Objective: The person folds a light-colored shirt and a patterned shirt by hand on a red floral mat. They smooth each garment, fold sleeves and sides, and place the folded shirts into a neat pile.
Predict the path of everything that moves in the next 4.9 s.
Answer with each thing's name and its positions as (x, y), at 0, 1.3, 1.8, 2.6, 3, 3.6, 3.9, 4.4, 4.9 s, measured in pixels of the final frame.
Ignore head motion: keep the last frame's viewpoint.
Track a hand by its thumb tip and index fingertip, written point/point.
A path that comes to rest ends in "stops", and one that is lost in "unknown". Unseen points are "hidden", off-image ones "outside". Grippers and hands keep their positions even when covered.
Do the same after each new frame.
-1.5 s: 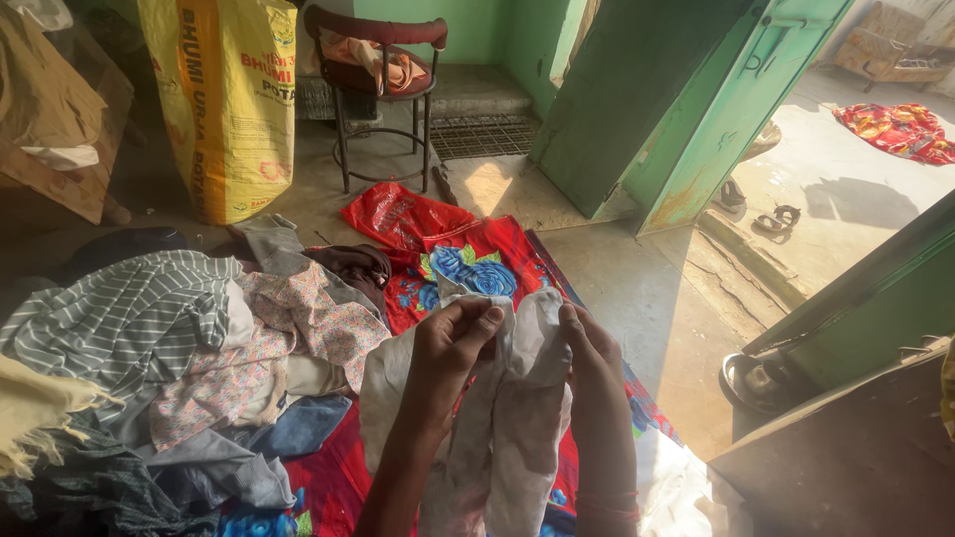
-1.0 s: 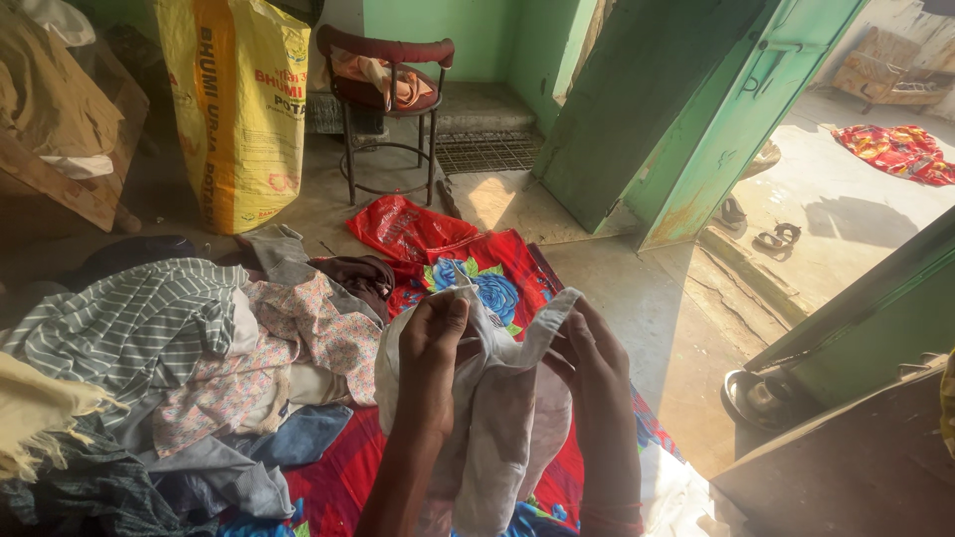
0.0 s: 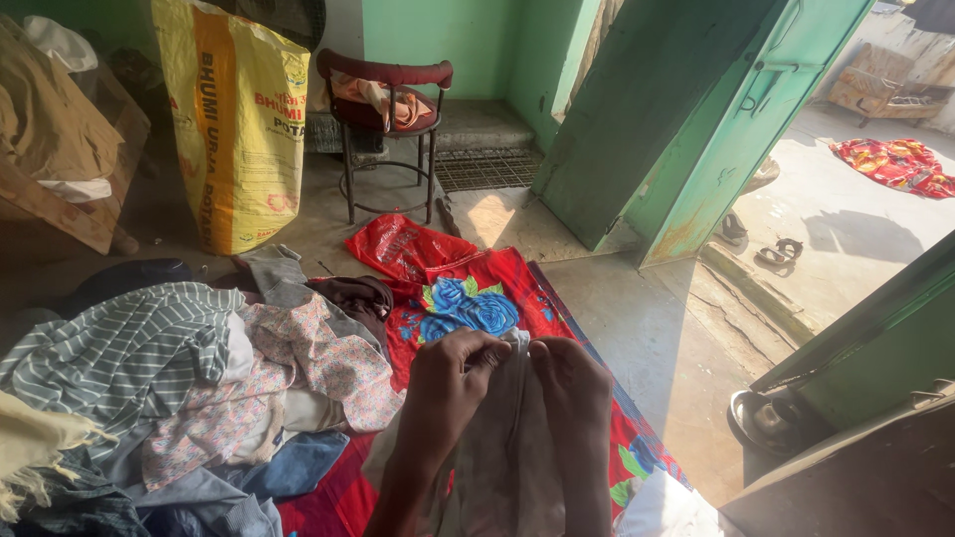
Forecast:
white button-up shirt: (495, 440) (501, 472) (505, 418) (530, 410) (525, 441) (459, 423) (522, 418) (575, 420) (576, 425)
left hand: (507, 348)/(504, 341) (558, 363)/(553, 357) (480, 315)/(492, 321) (543, 334)/(541, 325) (547, 333)/(542, 346) (579, 364)/(577, 362) (444, 277)/(450, 289) (553, 365)/(529, 352) (565, 359)/(556, 355)
right hand: (533, 349)/(535, 345) (522, 364)/(514, 360) (543, 356)/(531, 385) (557, 333)/(556, 325) (560, 349)/(560, 350) (553, 352)/(548, 360) (661, 362)/(643, 350) (656, 301)/(638, 300) (620, 322)/(627, 314)

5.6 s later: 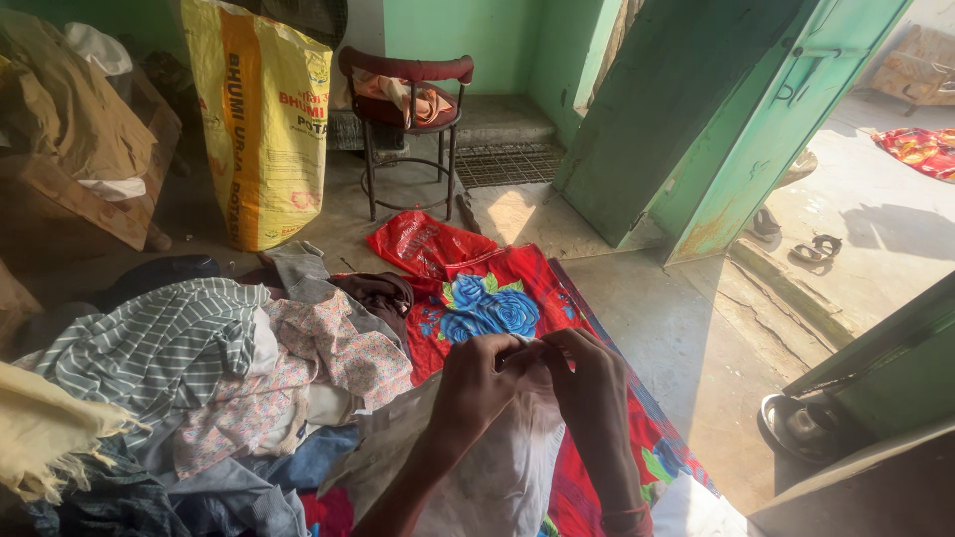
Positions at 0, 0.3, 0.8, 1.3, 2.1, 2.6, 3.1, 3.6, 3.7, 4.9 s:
white button-up shirt: (492, 455) (493, 449) (535, 430) (547, 438) (535, 388) (516, 354) (501, 353) (466, 315) (458, 332) (503, 359)
left hand: (536, 352)/(531, 350) (520, 373)/(525, 363) (494, 394)/(485, 352) (493, 338)/(497, 328) (521, 277)/(524, 271) (492, 274)/(475, 278) (408, 280)/(402, 299) (459, 294)/(461, 296) (458, 285)/(453, 275) (402, 284)/(404, 293)
right hand: (547, 347)/(549, 339) (527, 349)/(529, 354) (565, 290)/(556, 286) (641, 309)/(652, 285) (586, 306)/(608, 266) (614, 250)/(606, 232) (600, 246)/(618, 259) (443, 410)/(460, 371) (468, 418)/(479, 396) (659, 355)/(634, 368)

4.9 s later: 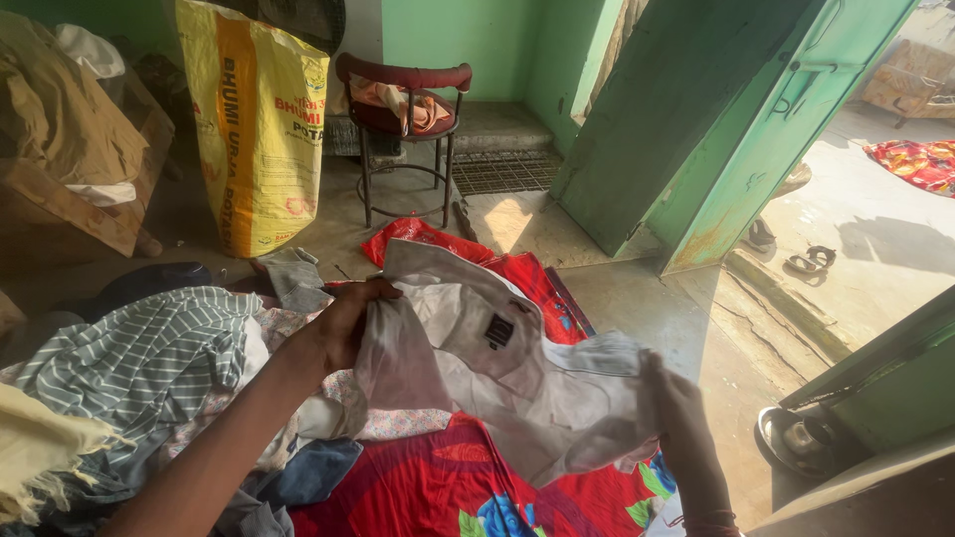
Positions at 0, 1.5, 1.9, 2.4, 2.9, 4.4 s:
white button-up shirt: (500, 370) (480, 449) (489, 453) (494, 443) (487, 462) (510, 459)
left hand: (395, 293)/(397, 302) (510, 432)/(493, 427) (506, 423)/(498, 429) (486, 386)/(485, 386) (524, 407)/(515, 383) (522, 409)/(511, 380)
right hand: (659, 365)/(633, 377) (525, 404)/(512, 423) (546, 393)/(519, 391) (537, 409)/(539, 374) (526, 422)/(527, 389) (541, 424)/(561, 386)

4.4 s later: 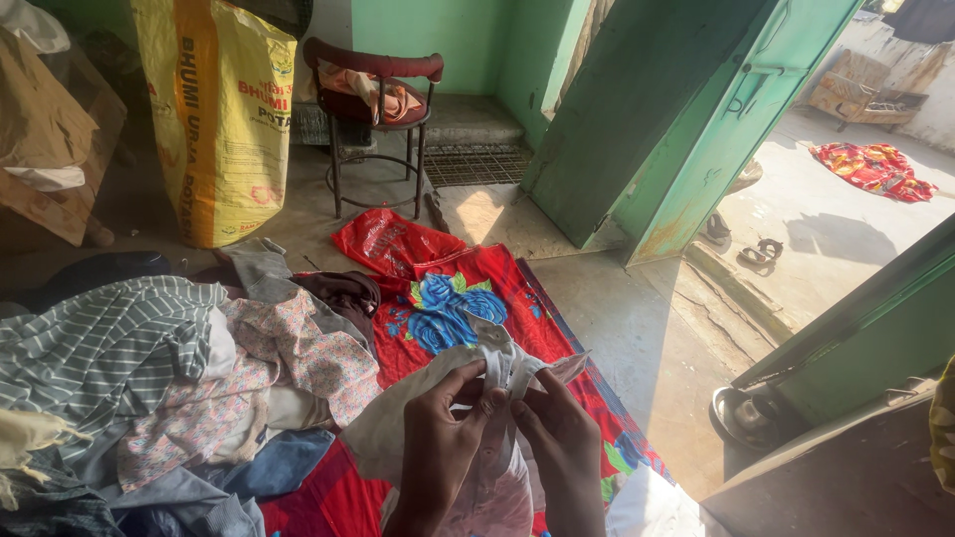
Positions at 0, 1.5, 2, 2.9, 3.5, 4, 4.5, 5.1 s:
white button-up shirt: (489, 445) (502, 475) (487, 464) (481, 461) (490, 475) (494, 470) (485, 469) (501, 482)
left hand: (502, 395)/(491, 368) (525, 374)/(526, 362) (524, 359)/(524, 349) (521, 378)/(507, 363) (509, 377)/(506, 368) (510, 378)/(509, 370) (518, 379)/(515, 373) (521, 362)/(519, 356)
right hand: (520, 410)/(538, 374) (529, 385)/(555, 375) (543, 373)/(555, 363) (533, 388)/(518, 379) (536, 390)/(520, 371) (547, 387)/(543, 362) (542, 384)/(550, 360) (545, 372)/(556, 358)

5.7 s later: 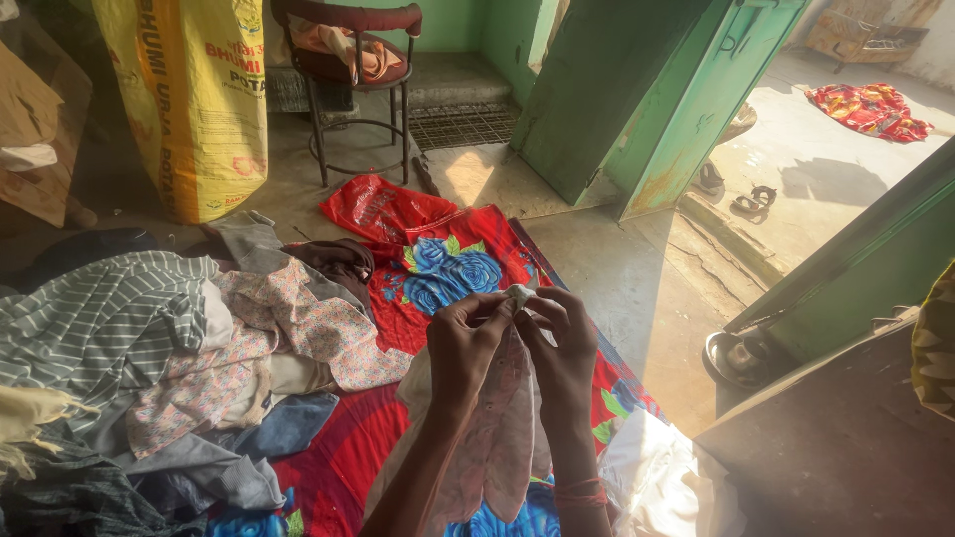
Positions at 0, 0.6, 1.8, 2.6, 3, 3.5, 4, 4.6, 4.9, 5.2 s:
white button-up shirt: (495, 418) (491, 429) (474, 399) (485, 433) (490, 434) (480, 426) (482, 444) (476, 431) (471, 443) (474, 442)
left hand: (508, 301)/(508, 295) (520, 303)/(511, 306) (483, 260)/(483, 264) (504, 313)/(506, 343) (497, 321)/(500, 306) (507, 327)/(487, 288) (517, 353)/(506, 303) (494, 356)/(485, 304) (502, 365)/(494, 318) (482, 368)/(475, 329)
right hand: (517, 320)/(535, 295) (521, 321)/(549, 299) (504, 337)/(536, 310) (533, 339)/(514, 344) (503, 342)/(520, 348) (515, 344)/(531, 338) (543, 358)/(533, 353) (564, 361)/(557, 354) (523, 372)/(525, 367) (552, 364)/(559, 363)

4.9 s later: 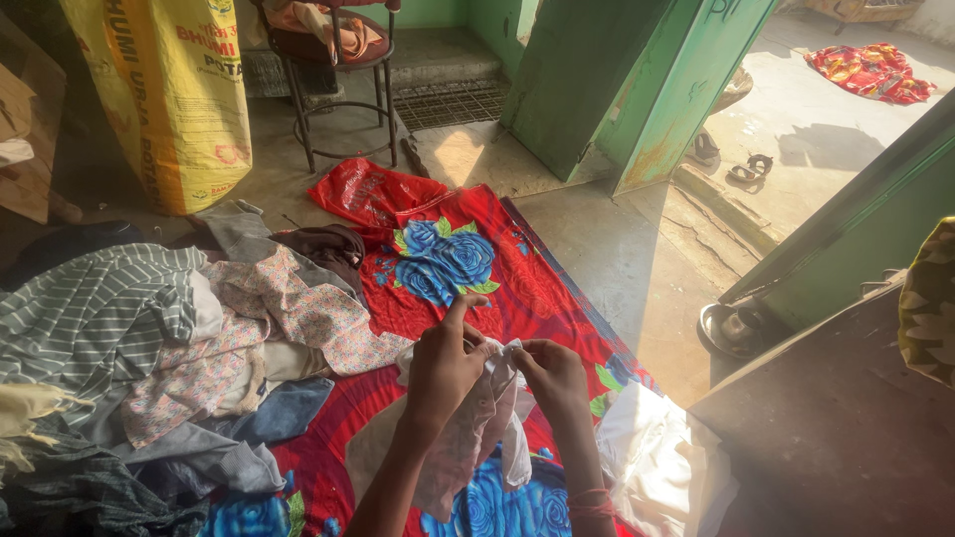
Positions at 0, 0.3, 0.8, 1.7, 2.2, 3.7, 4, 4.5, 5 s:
white button-up shirt: (466, 425) (468, 425) (466, 432) (449, 441) (453, 422) (456, 430) (448, 431) (452, 436) (435, 391)
left hand: (494, 348)/(485, 302) (474, 351)/(466, 313) (460, 335)/(462, 294) (463, 362)/(434, 326) (461, 362)/(432, 331) (461, 360)/(450, 317) (461, 353)/(450, 323) (465, 339)/(437, 315) (463, 286)/(433, 276)
right hand: (516, 355)/(519, 350) (545, 346)/(553, 345) (508, 336)/(511, 336) (480, 364)/(468, 360) (476, 360)/(489, 334) (462, 370)/(497, 314) (463, 375)/(493, 326) (472, 350)/(479, 321) (470, 357)/(487, 342)

